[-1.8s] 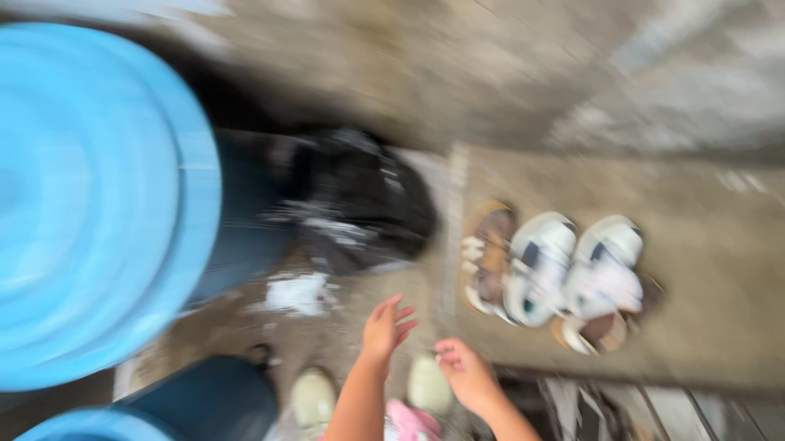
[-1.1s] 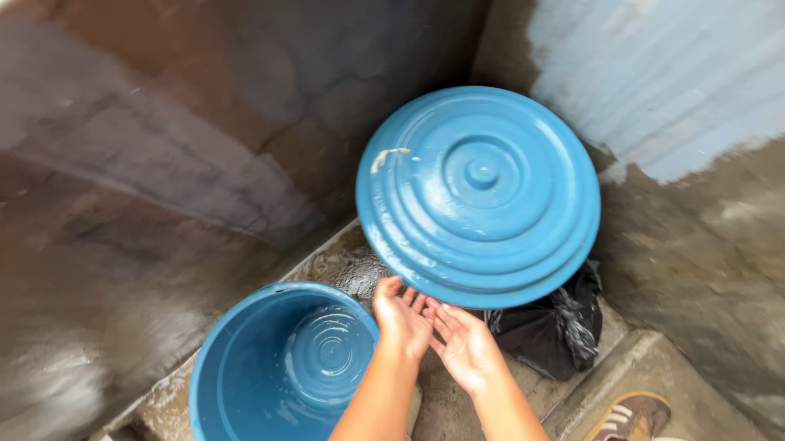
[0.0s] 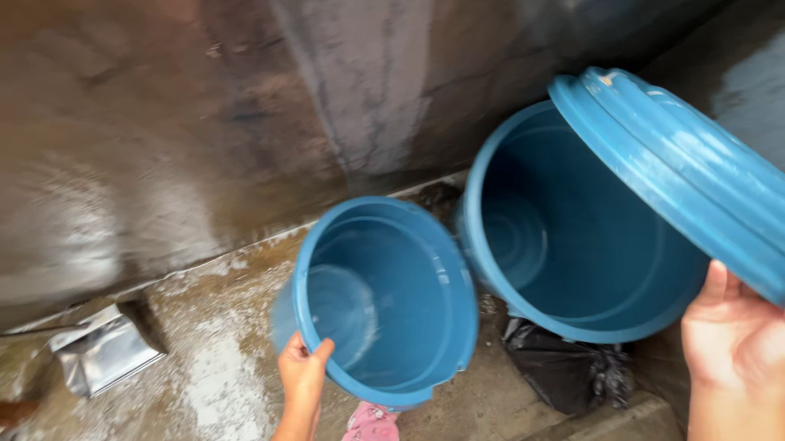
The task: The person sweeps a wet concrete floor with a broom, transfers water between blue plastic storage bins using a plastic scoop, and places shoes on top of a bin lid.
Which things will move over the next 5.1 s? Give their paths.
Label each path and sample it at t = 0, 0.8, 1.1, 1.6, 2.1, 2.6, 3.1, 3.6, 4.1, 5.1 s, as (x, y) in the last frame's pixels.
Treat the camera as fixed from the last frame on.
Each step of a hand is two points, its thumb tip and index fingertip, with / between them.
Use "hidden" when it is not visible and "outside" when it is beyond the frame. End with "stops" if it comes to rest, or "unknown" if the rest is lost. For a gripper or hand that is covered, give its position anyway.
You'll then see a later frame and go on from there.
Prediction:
large blue plastic bin: (577, 233) (577, 233) (577, 233) (577, 233) (577, 233) (577, 233) (577, 233) (577, 233) (555, 233) (594, 269)
small blue bin with broken rim: (380, 304) (296, 322) (237, 351) (261, 351) (249, 374) (263, 397) stops
small blue lid with white mark: (693, 159) (631, 214) (602, 250) (625, 235) (577, 302) (288, 282) hidden hidden hidden hidden
large blue lid: (675, 190) (621, 226) (592, 262) (620, 267) (578, 327) (311, 300) (289, 255) stops
left hand: (328, 341)/(322, 339) (233, 378)/(225, 365) (195, 429)/(185, 419) (296, 431)/(279, 435) outside outside/(174, 390) (228, 308)/(218, 308) (400, 284)/(394, 274) (470, 285)/(445, 273) (462, 338)/(429, 325)
right hand: outside/(770, 244) (609, 323)/(601, 313) (545, 360)/(530, 362) (618, 324)/(625, 282) (530, 392)/(551, 353) (304, 357)/(308, 327) (308, 317)/(302, 316) (512, 355)/(503, 353) (642, 311)/(625, 312) (700, 343)/(707, 313)

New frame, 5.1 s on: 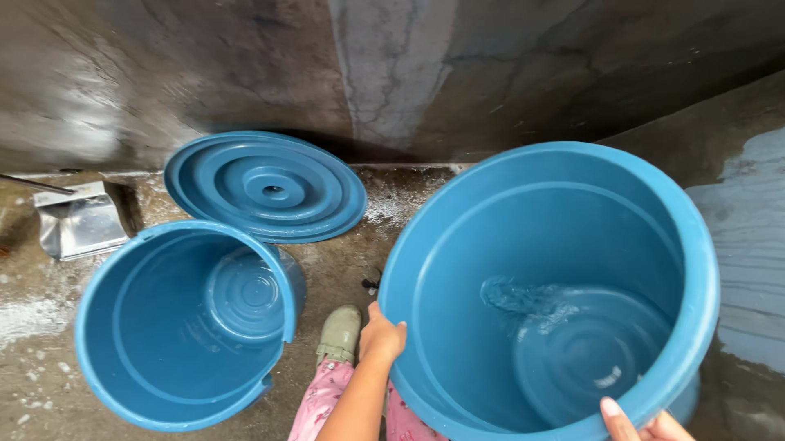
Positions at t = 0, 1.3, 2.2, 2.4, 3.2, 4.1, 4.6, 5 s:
large blue plastic bin: (548, 300) (631, 305) (551, 252) (541, 264) (583, 242) (561, 254) stops
small blue bin with broken rim: (188, 325) (188, 325) (188, 325) (188, 325) (188, 325) (188, 325) (209, 298) (305, 232)
left hand: (400, 322)/(374, 300) (464, 346)/(445, 342) (397, 280)/(370, 260) (393, 280)/(374, 259) (475, 266)/(454, 238) (179, 387)/(134, 381) (126, 390)/(121, 396) (57, 313)/(51, 322)
right hand: (615, 399)/(633, 374) (592, 295)/(621, 306) (559, 323)/(571, 322) (585, 359)/(598, 355) (614, 354)/(620, 339) (324, 292)/(334, 270) (322, 293)/(324, 277) (483, 268)/(482, 264)

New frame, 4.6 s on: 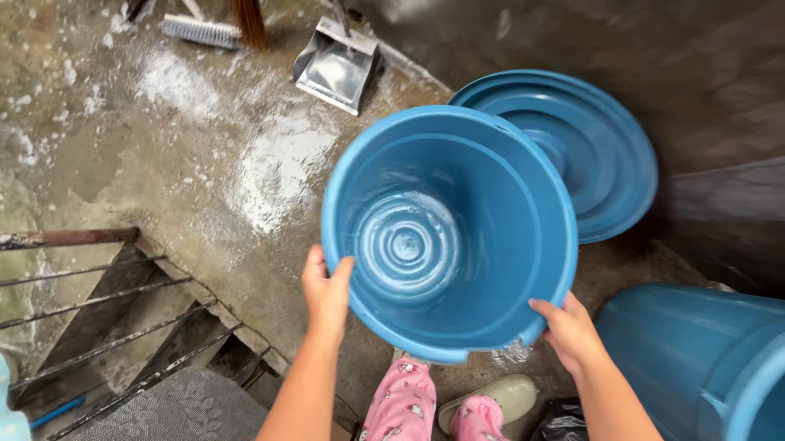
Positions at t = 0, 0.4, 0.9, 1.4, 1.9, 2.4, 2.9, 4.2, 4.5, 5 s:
small blue bin with broken rim: (449, 233) (701, 294) outside outside outside stops
small blue lid with white mark: hidden hidden hidden hidden hidden hidden (656, 137) (532, 138) (528, 106) (645, 304)
large blue lid: (577, 153) (577, 153) (577, 153) (577, 153) (577, 153) (577, 153) (559, 257) (602, 259) (630, 210) (630, 210)
left hand: (351, 257)/(344, 259) (640, 277)/(600, 269) unknown
right hand: (535, 301)/(535, 285) (774, 437)/(755, 424) outside outside outside (585, 333)/(578, 337) (672, 366)/(619, 352) (668, 257)/(674, 256) (692, 211)/(687, 217) outside

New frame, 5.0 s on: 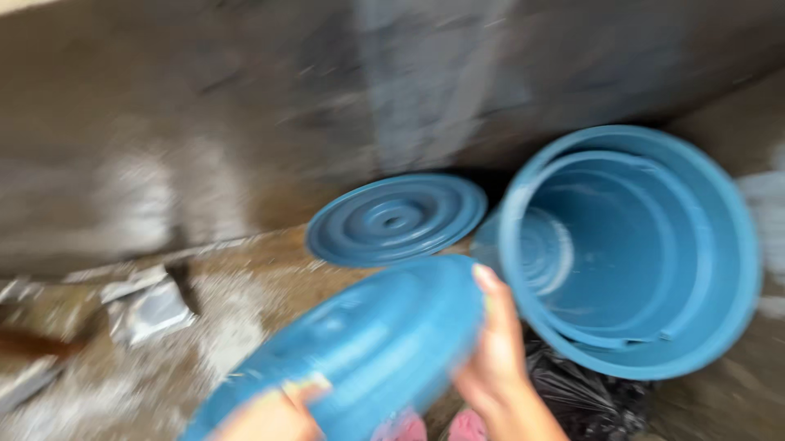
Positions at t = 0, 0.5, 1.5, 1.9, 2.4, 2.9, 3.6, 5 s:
small blue lid with white mark: (343, 355) (644, 310) (609, 247) (609, 247) (609, 247) hidden hidden hidden
large blue lid: (396, 219) (396, 219) (396, 219) (397, 213) (389, 296) (613, 278) (635, 270) (635, 270)
left hand: (306, 391)/(309, 375) (579, 368)/(588, 361) (407, 212)/(408, 169) (373, 226)/(372, 186) (395, 329)/(404, 312) (542, 384)/(554, 381) (551, 355)/(571, 355) outside
right hand: (486, 272)/(449, 268) (750, 397)/(749, 369) (608, 354)/(629, 339) (477, 325)/(483, 306) (532, 257)/(492, 249) (695, 379)/(715, 357) (635, 391)/(651, 393) outside

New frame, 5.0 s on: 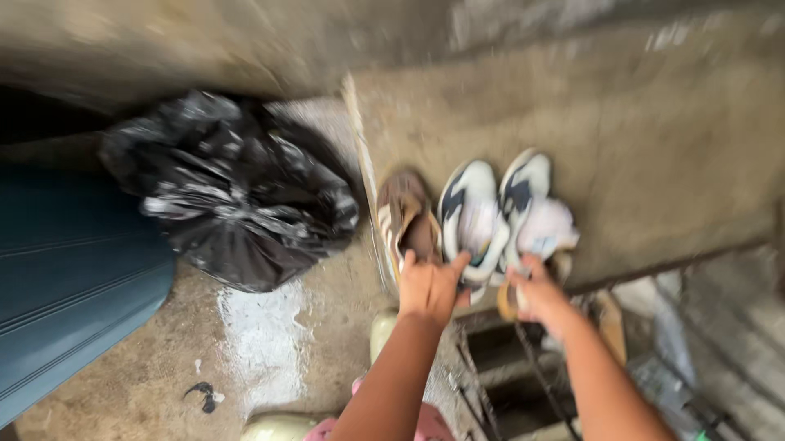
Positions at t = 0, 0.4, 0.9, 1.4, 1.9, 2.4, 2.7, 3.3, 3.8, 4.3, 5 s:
brown sneaker with white stripes: (408, 223) outside hidden outside outside outside outside outside outside hidden hidden
white and navy sneaker: (473, 223) outside hidden hidden hidden hidden hidden hidden hidden hidden hidden
white and navy sneaker: (534, 214) (469, 417) hidden hidden hidden hidden hidden hidden hidden hidden hidden
brown sneaker with white stripes: (540, 279) (396, 336) hidden hidden hidden hidden hidden hidden hidden hidden hidden
left hand: (466, 295)/(466, 261) outside unknown
right hand: (509, 271)/(518, 261) (469, 409)/(473, 363) outside outside outside (274, 263)/(278, 236) (68, 371)/(94, 323) unknown

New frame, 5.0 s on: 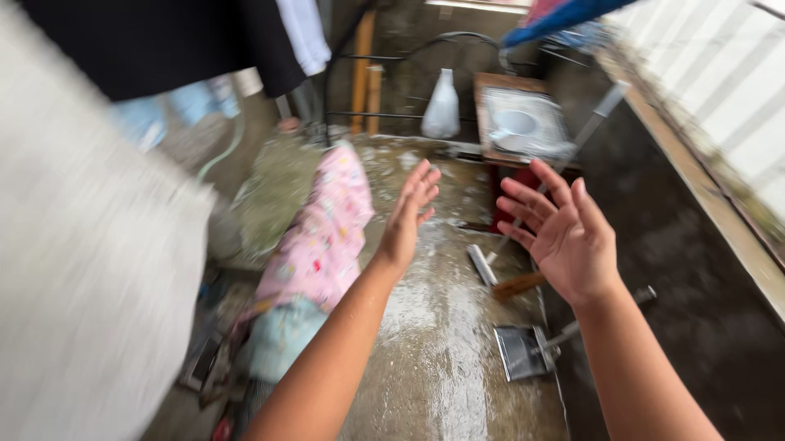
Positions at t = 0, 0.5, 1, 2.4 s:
left hand: (420, 187)/(426, 164) (369, 198)/(368, 190) (360, 192)/(349, 179) (401, 117)/(401, 110)
right hand: (580, 182)/(531, 163) (440, 166)/(430, 166) (401, 208)/(409, 204) (495, 118)/(485, 120)

